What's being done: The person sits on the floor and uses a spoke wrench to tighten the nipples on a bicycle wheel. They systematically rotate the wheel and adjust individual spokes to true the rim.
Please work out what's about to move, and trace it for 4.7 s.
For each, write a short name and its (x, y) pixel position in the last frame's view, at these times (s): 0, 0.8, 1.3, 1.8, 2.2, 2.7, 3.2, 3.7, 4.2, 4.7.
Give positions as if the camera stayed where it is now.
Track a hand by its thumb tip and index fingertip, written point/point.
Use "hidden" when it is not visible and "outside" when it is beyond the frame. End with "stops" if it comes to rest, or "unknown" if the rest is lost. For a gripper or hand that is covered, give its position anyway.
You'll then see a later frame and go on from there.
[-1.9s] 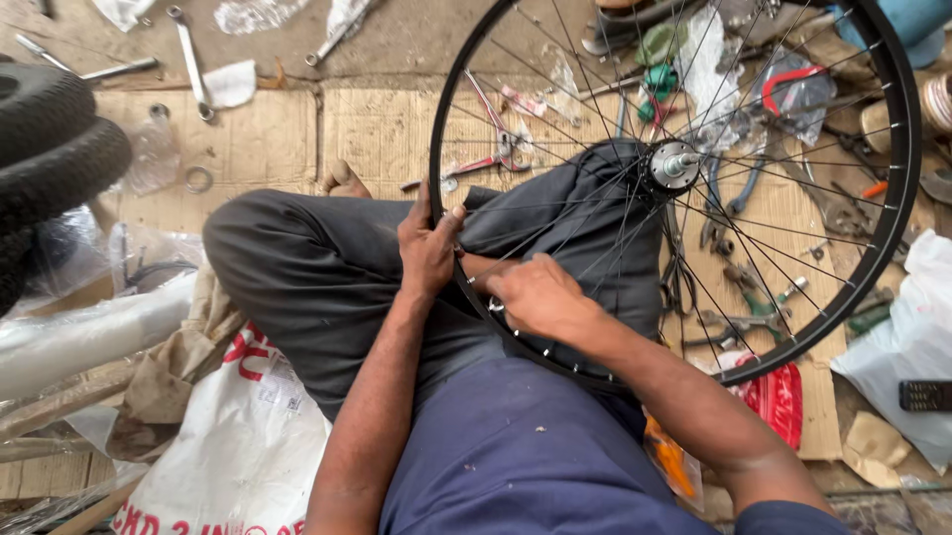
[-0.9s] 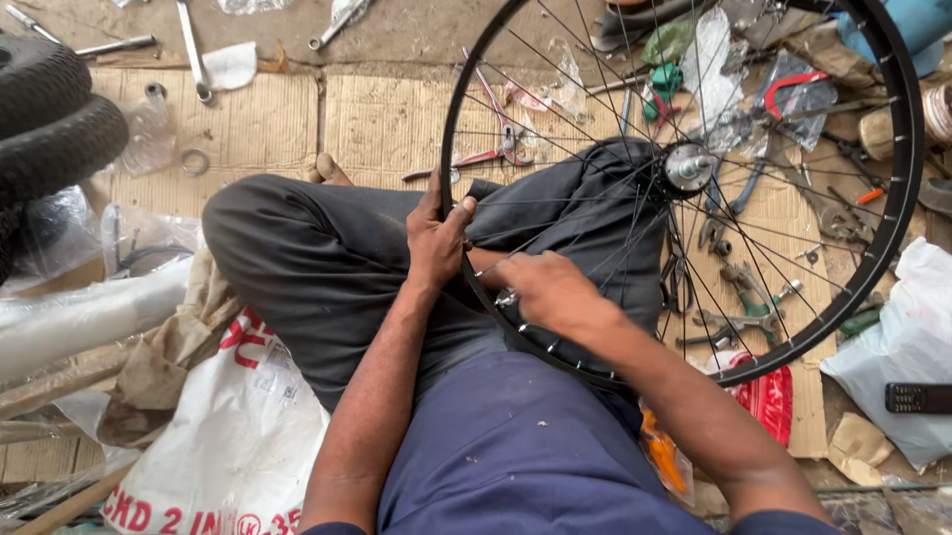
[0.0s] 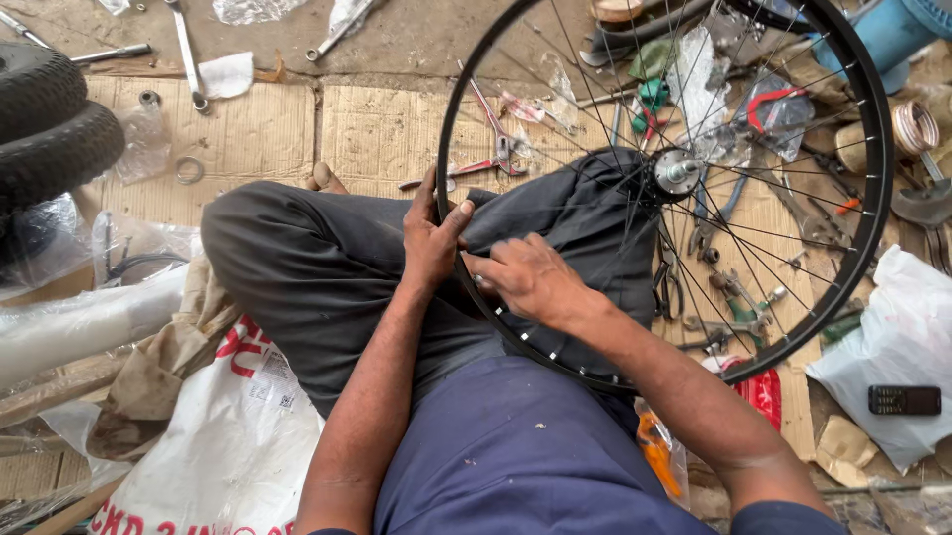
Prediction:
round silver spoke wrench: (488, 284) (500, 295) (504, 297) (504, 296) (503, 299) (505, 297) (507, 283) (500, 292) stops
right hand: (490, 283)/(471, 266) (511, 313)/(476, 274) (520, 303)/(493, 284) (514, 307)/(500, 293) (508, 285)/(509, 285) (513, 304)/(498, 282) (523, 292)/(514, 280) (505, 313)/(503, 298) (507, 303)/(505, 294) (515, 317)/(509, 292)

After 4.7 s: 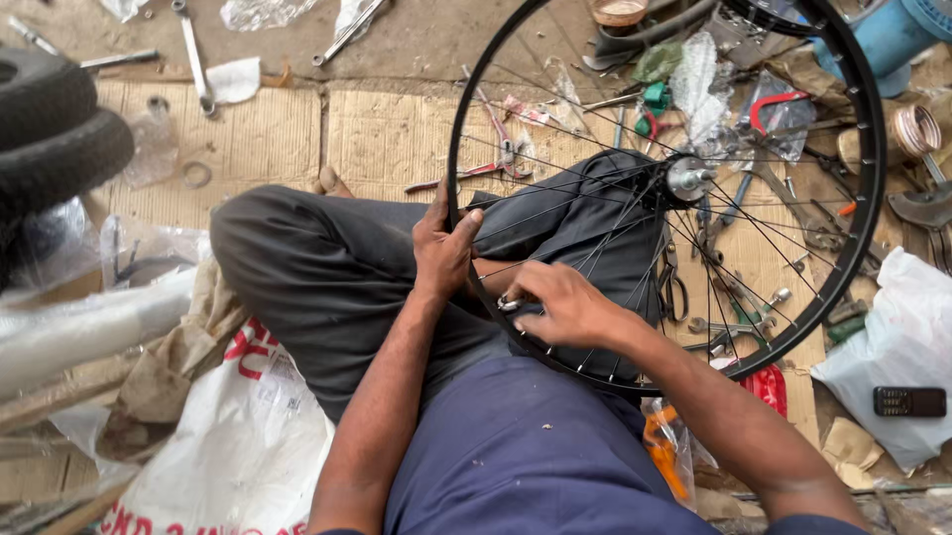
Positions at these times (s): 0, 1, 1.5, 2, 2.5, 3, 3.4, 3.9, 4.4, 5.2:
round silver spoke wrench: (510, 303) (508, 305) (512, 298) (540, 304) (531, 317) (548, 291) (541, 306) (510, 294) (519, 303) (523, 302)
left hand: (479, 213)/(452, 170) (477, 214)/(451, 171) (477, 214)/(461, 181) (480, 209)/(454, 164) (481, 205)/(453, 160) (477, 204)/(448, 161) (484, 208)/(453, 162) (479, 207)/(449, 163) (491, 207)/(474, 173) (489, 211)/(458, 164)
right hand: (524, 321)/(518, 296) (522, 307)/(493, 287) (523, 319)/(518, 304) (558, 305)/(536, 299) (544, 328)/(538, 325) (556, 309)/(547, 293) (547, 324)/(540, 310) (519, 297)/(504, 281) (529, 323)/(510, 289) (540, 312)/(526, 296)

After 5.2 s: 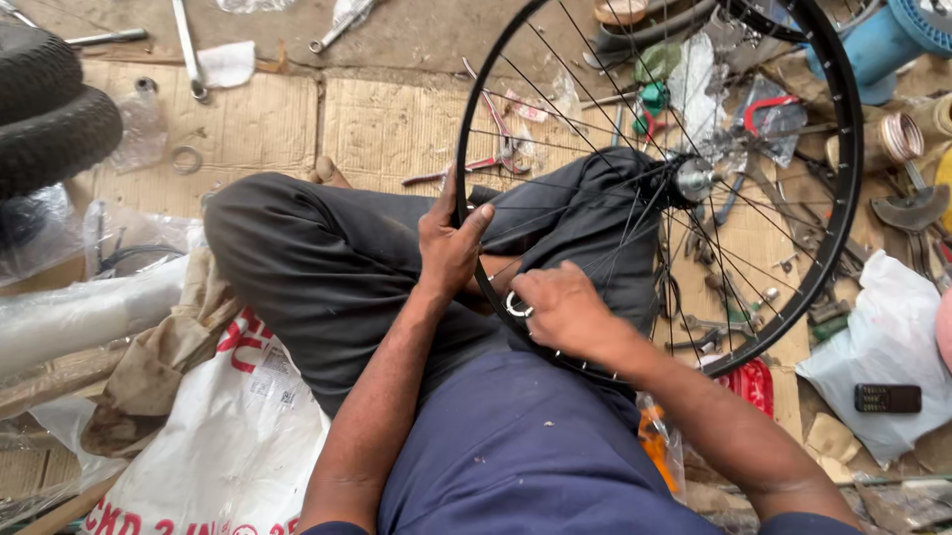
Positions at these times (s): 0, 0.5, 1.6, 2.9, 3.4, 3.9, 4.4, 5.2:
right hand: (536, 313)/(523, 297) (531, 309)/(524, 294) (540, 324)/(530, 289) (520, 301)/(494, 285) (520, 326)/(495, 294) (521, 316)/(489, 293) (519, 312)/(505, 296) (500, 297)/(492, 284)

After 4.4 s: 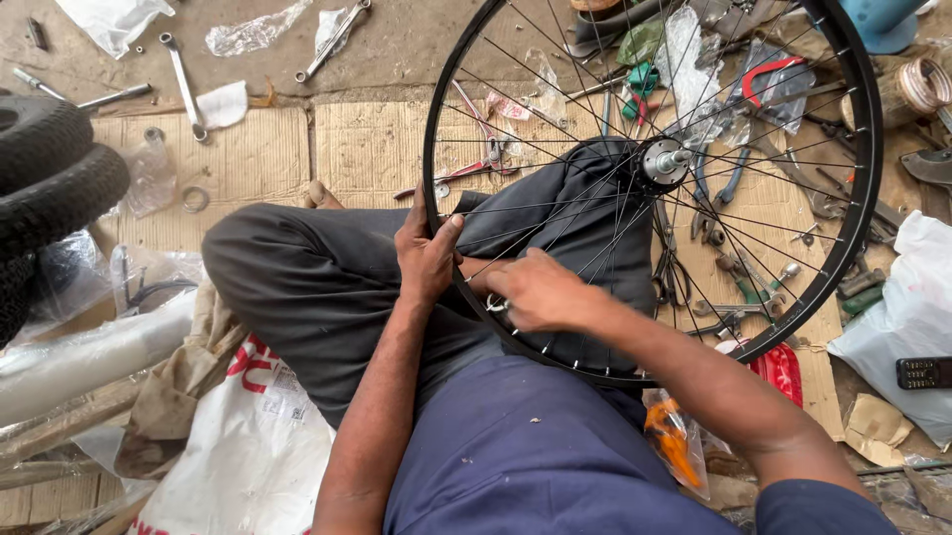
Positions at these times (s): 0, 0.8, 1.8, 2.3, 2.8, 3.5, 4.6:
round silver spoke wrench: (497, 302) (491, 293) (500, 294) (499, 294) (508, 259) (495, 300) (501, 299)
right hand: (513, 306)/(499, 292) (490, 294)/(481, 282) (513, 310)/(500, 288) (515, 303)/(487, 283) (515, 264)/(508, 254) (498, 311)/(480, 289) (509, 323)/(489, 288)

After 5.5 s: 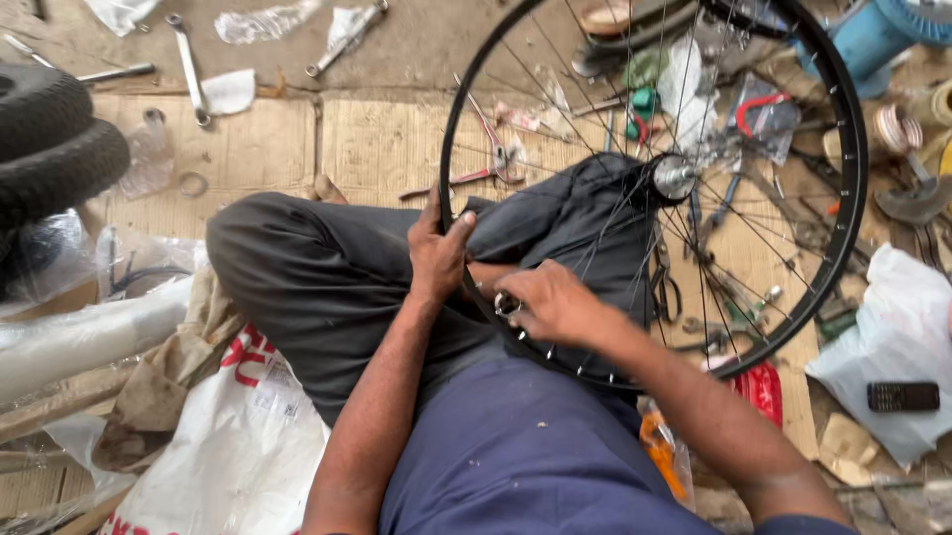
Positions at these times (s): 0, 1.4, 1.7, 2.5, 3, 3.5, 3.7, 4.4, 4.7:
round silver spoke wrench: (507, 303) (500, 294) (501, 301) (505, 298) (504, 297) (535, 274) (538, 280) (511, 307) (509, 310)
right hand: (515, 323)/(494, 293) (510, 300)/(496, 287) (514, 309)/(509, 284) (517, 325)/(516, 309) (522, 320)/(521, 315) (544, 282)/(539, 266) (551, 289)/(543, 273) (517, 325)/(509, 306) (521, 310)/(514, 302)

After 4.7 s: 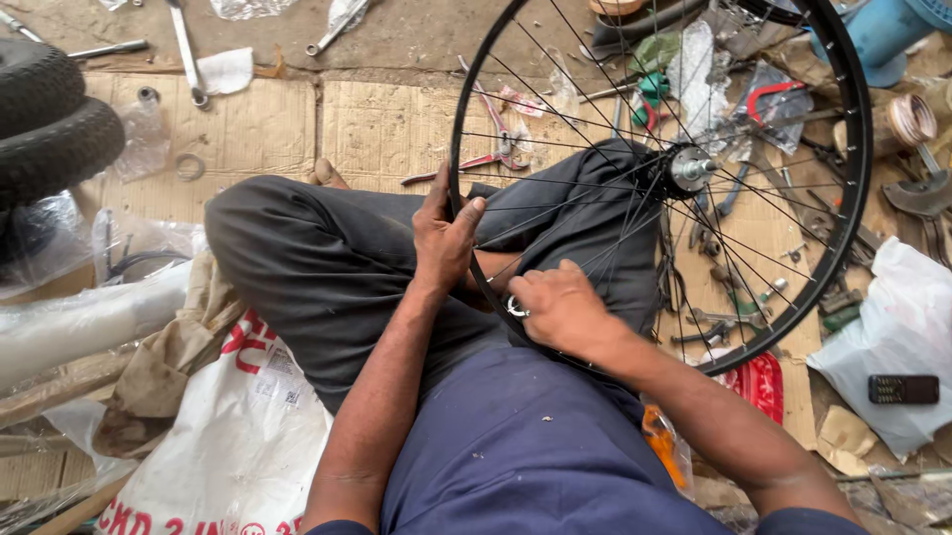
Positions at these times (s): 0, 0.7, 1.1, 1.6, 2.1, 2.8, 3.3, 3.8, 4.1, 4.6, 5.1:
round silver spoke wrench: (518, 306) (506, 282) (506, 295) (509, 299) (510, 295) (512, 295) (512, 301) (515, 296) (517, 307) (523, 290) (514, 290)
right hand: (530, 307)/(523, 298) (509, 286)/(509, 274) (521, 294)/(506, 277) (524, 287)/(510, 280) (523, 313)/(513, 294) (514, 298)/(498, 282) (518, 286)/(514, 284) (520, 315)/(494, 287) (520, 308)/(500, 293) (522, 299)/(526, 286) (509, 304)/(517, 283)

